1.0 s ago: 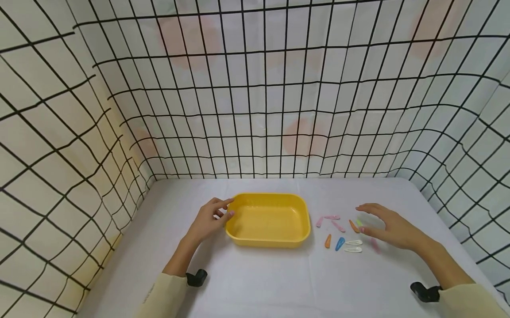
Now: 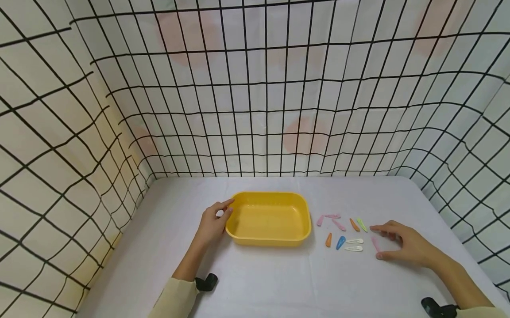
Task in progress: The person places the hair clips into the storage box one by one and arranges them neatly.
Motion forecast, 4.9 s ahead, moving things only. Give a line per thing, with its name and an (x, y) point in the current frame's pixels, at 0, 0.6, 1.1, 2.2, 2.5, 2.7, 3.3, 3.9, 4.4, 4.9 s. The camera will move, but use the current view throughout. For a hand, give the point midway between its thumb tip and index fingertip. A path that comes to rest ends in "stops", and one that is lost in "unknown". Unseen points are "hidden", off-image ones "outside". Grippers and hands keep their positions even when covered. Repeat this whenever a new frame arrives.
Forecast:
pink hair clip: (375, 244) (376, 243) (376, 245) (368, 223) (352, 216) (340, 211) (296, 203) (266, 204) (252, 209) (244, 213)
right hand: (376, 240) (377, 243) (377, 244) (369, 224) (354, 217) (341, 213) (297, 205) (267, 208) (253, 211) (246, 214)

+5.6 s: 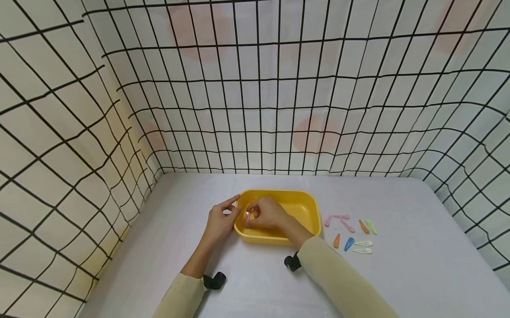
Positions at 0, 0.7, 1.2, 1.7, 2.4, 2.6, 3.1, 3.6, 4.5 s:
right hand: (250, 220) (249, 218) (255, 214) (280, 205) (338, 201) (354, 204) (373, 215) (376, 224) (374, 228)

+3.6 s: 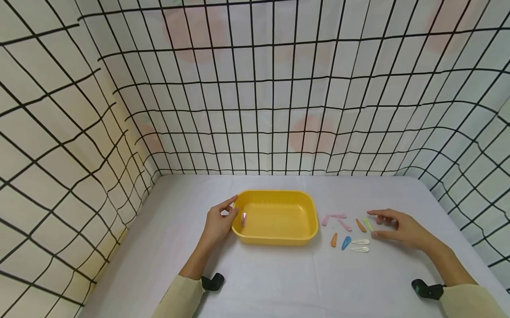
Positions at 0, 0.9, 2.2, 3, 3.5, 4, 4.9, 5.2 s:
light green hair clip: (369, 225) (369, 226) (370, 228) (362, 214) (345, 205) (315, 202) (280, 205) (272, 208)
right hand: (373, 223) (371, 226) (371, 228) (363, 215) (345, 206) (316, 204) (282, 207) (275, 210)

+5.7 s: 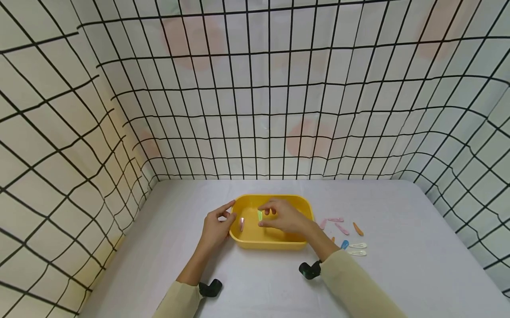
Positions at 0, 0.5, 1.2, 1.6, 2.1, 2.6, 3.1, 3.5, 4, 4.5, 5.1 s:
light green hair clip: (260, 216) (253, 216) (247, 224) stops
right hand: (262, 217) (255, 217) (249, 226) (249, 224) (249, 226) (249, 222) (272, 212) (302, 207) (340, 212) (363, 223) (361, 226)

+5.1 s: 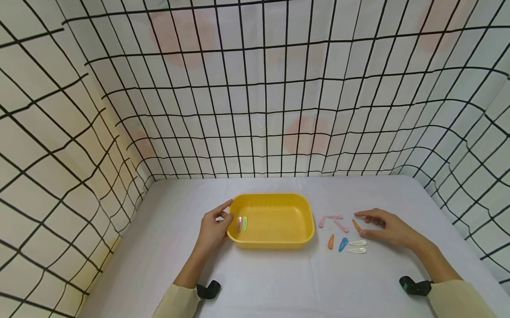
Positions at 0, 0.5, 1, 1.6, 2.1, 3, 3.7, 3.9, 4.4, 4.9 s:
orange hair clip: (357, 226) (357, 226) (357, 226) (357, 226) (357, 226) (357, 227) (357, 227) (356, 224) (348, 215) (331, 207)
right hand: (361, 223) (359, 225) (359, 224) (358, 224) (357, 224) (358, 225) (358, 225) (357, 222) (350, 213) (332, 206)

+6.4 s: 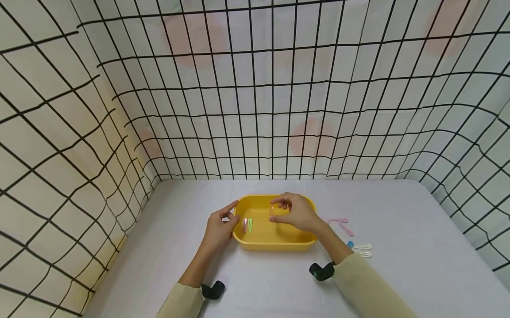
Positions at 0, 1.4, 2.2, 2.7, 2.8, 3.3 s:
orange hair clip: (272, 210) (256, 225) stops
right hand: (274, 211) (258, 224) (257, 225) (263, 219) (267, 217) (290, 211)

